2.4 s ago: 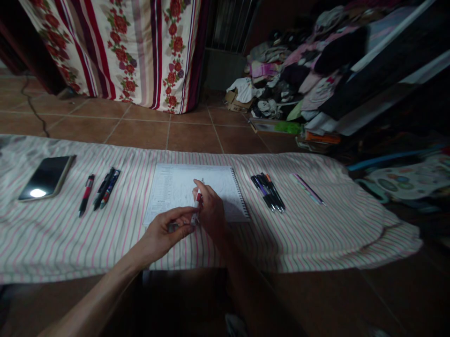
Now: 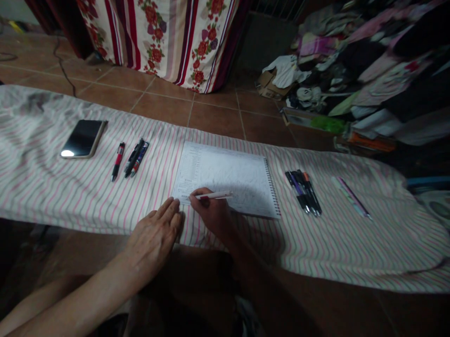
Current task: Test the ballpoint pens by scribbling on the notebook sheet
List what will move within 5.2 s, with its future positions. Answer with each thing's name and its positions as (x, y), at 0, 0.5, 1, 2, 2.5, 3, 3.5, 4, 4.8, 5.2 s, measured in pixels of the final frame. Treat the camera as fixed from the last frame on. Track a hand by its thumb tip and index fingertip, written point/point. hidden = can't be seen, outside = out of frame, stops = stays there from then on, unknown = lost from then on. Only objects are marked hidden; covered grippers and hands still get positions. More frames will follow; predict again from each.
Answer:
white pen with red clip: (213, 195) (215, 193) (214, 192) (242, 194) (312, 205) (395, 214) (366, 199) (362, 199) (360, 200) (357, 199)
left hand: (174, 225)/(182, 216) (176, 224)/(182, 216) (176, 224)/(182, 218) (187, 216)/(183, 220) (226, 214)/(214, 213) (241, 221)/(235, 216) (241, 225)/(246, 219) (240, 224)/(248, 223) (242, 232)/(245, 228) unknown
right hand: (192, 197)/(191, 200) (193, 197)/(193, 200) (194, 196)/(194, 200) (229, 192)/(224, 198) (299, 211)/(294, 196) (390, 219)/(398, 214) (370, 204)/(369, 204) (366, 204)/(365, 205) (375, 224)/(367, 207) (372, 222)/(367, 209)

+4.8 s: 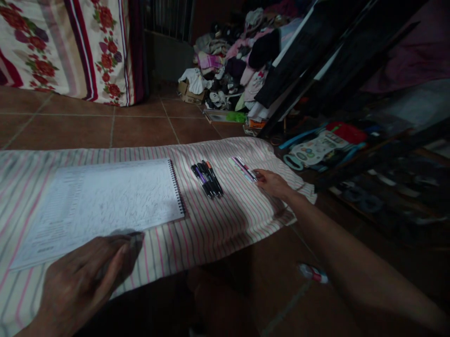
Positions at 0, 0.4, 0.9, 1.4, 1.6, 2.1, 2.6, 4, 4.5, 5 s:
red and black ballpoint pen: outside outside outside outside outside outside outside (37, 210) (44, 209) (49, 213)
right hand: (258, 183)/(253, 172) (257, 182)/(253, 174) (263, 177)/(257, 172) (109, 202)/(115, 188) (31, 247)/(35, 228) (27, 254)/(22, 245) (38, 247)/(34, 239) (94, 201)/(100, 199) (100, 193)/(110, 194) (105, 192)/(116, 197)

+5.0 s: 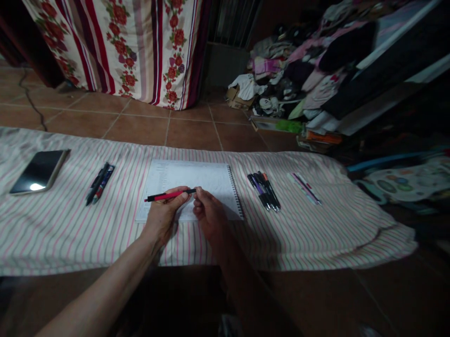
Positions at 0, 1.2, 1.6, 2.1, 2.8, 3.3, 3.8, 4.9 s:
red and black ballpoint pen: (169, 195) (173, 194) (179, 191) (185, 192) stops
small pen tip cone: hidden hidden hidden hidden (200, 191) (206, 189) (211, 188) (214, 194)
right hand: (198, 188)/(198, 193) (196, 188)/(194, 193) (200, 184)/(198, 195) (202, 185)/(199, 194) (203, 187)/(203, 190) (210, 186)/(209, 186) (213, 187)/(210, 185) (224, 190)/(218, 185)

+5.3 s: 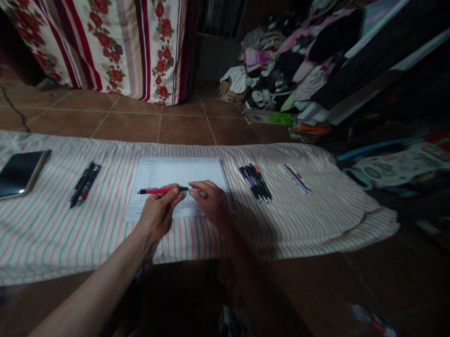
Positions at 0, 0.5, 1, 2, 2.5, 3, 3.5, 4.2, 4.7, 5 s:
red and black ballpoint pen: (162, 190) (159, 189) (164, 190) (166, 196) (163, 196) (161, 195) (168, 197) stops
left hand: (176, 191)/(177, 186) (171, 188)/(173, 184) (176, 190)/(178, 187) (165, 201)/(168, 192) (161, 199)/(164, 195) (158, 198)/(161, 195) (166, 201)/(167, 193) (166, 202)/(169, 200) stops
right hand: (191, 192)/(188, 185) (198, 190)/(194, 182) (189, 195)/(187, 184) (186, 195)/(181, 190) (188, 193)/(185, 191) (186, 189)/(186, 184) (179, 186)/(180, 193) (181, 189)/(183, 182) (182, 185)/(182, 186) (180, 187)/(182, 193)

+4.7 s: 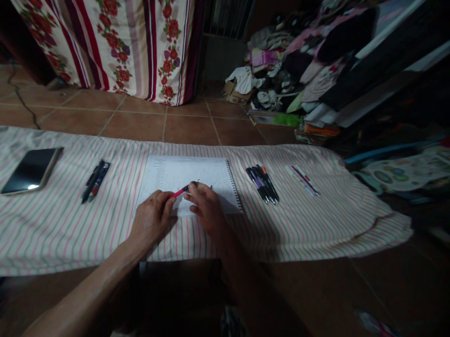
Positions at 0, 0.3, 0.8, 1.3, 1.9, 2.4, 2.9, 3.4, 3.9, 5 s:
right hand: (191, 184)/(190, 185) (189, 186)/(190, 193) (188, 185)/(189, 192) (190, 186)/(188, 188) (190, 184)/(191, 191) (190, 186)/(190, 189) (191, 186)/(194, 182) (194, 185)/(195, 183) (194, 185)/(194, 183) (197, 187)/(200, 182)

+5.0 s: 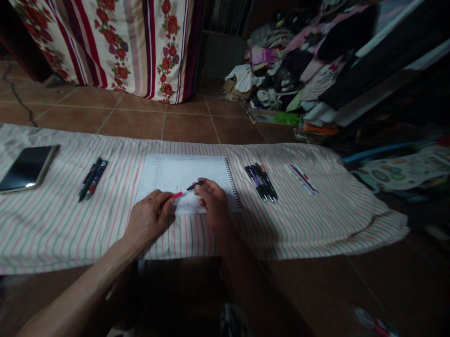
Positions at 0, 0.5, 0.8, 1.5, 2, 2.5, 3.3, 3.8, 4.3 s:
black pen grip section: (194, 185) (195, 183) (197, 181) (195, 180) (200, 178) (200, 178) (196, 181) (191, 183) (202, 177)
right hand: (196, 186)/(198, 180) (198, 183)/(199, 177) (199, 181)/(201, 174) (199, 180)/(200, 173) (206, 177)/(205, 171) (205, 177)/(206, 170) (201, 179)/(202, 172) (195, 182)/(196, 175) (206, 177)/(208, 171)

